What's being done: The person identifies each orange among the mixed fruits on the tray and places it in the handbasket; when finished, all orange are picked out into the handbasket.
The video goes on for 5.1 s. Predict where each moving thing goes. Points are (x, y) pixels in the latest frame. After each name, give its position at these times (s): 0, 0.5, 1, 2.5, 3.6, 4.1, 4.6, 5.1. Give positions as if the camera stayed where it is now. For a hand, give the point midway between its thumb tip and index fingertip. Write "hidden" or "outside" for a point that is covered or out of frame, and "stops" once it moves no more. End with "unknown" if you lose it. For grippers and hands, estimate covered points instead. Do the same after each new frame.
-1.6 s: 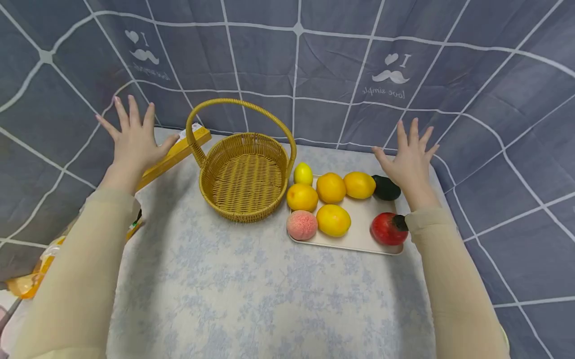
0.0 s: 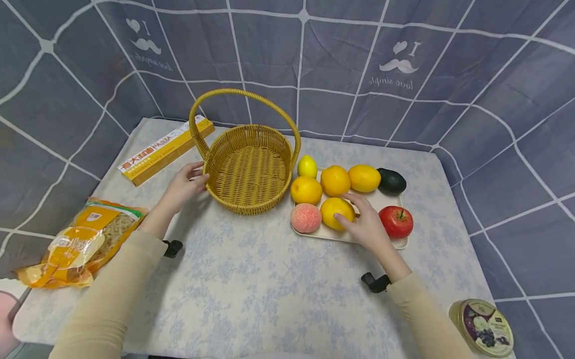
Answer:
orange: (337, 213) (338, 213) (338, 214) (251, 193) (255, 202) stops
left hand: (202, 167) (202, 168) (202, 169) (203, 179) stops
right hand: (336, 205) (336, 210) (337, 211) (246, 187) (254, 190) (328, 173) (365, 163) (368, 162)

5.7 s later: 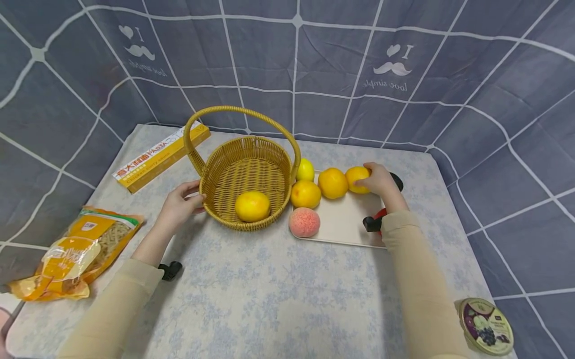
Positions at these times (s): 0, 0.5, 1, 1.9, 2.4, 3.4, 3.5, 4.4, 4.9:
orange: (359, 179) (358, 179) (363, 176) (271, 189) (259, 171) (263, 178) stops
right hand: (357, 172) (356, 178) (361, 172) (271, 183) (257, 167) (258, 172) (257, 173) (323, 175) (342, 172)

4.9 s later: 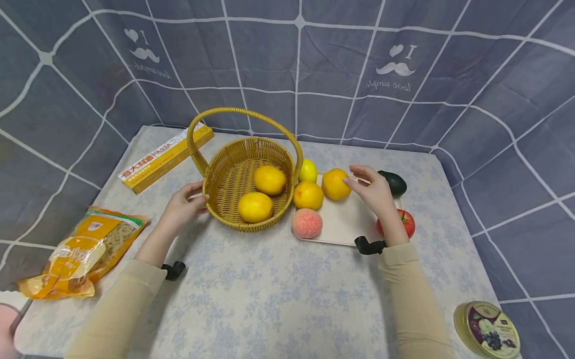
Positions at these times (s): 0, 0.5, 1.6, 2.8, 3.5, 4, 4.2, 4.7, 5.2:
orange: (336, 184) (336, 184) (336, 185) (283, 197) (242, 167) (236, 166) (236, 163) (235, 171) (236, 172)
right hand: (345, 172) (342, 173) (337, 178) (283, 190) (240, 161) (232, 162) stops

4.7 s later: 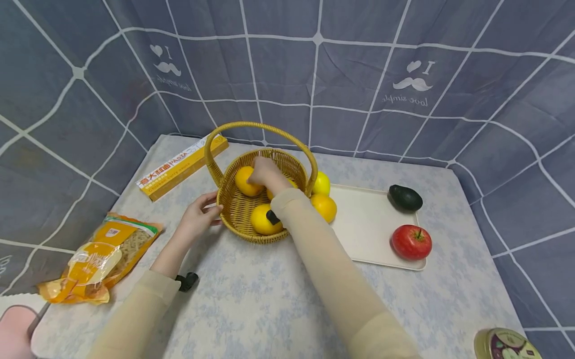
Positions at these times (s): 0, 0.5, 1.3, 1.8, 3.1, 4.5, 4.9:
orange: (324, 208) (324, 208) (324, 208) (324, 208) (322, 207) (286, 211) (254, 187)
right hand: (246, 173) (248, 171) (325, 203) (331, 199) (317, 203) (283, 205) (250, 179)

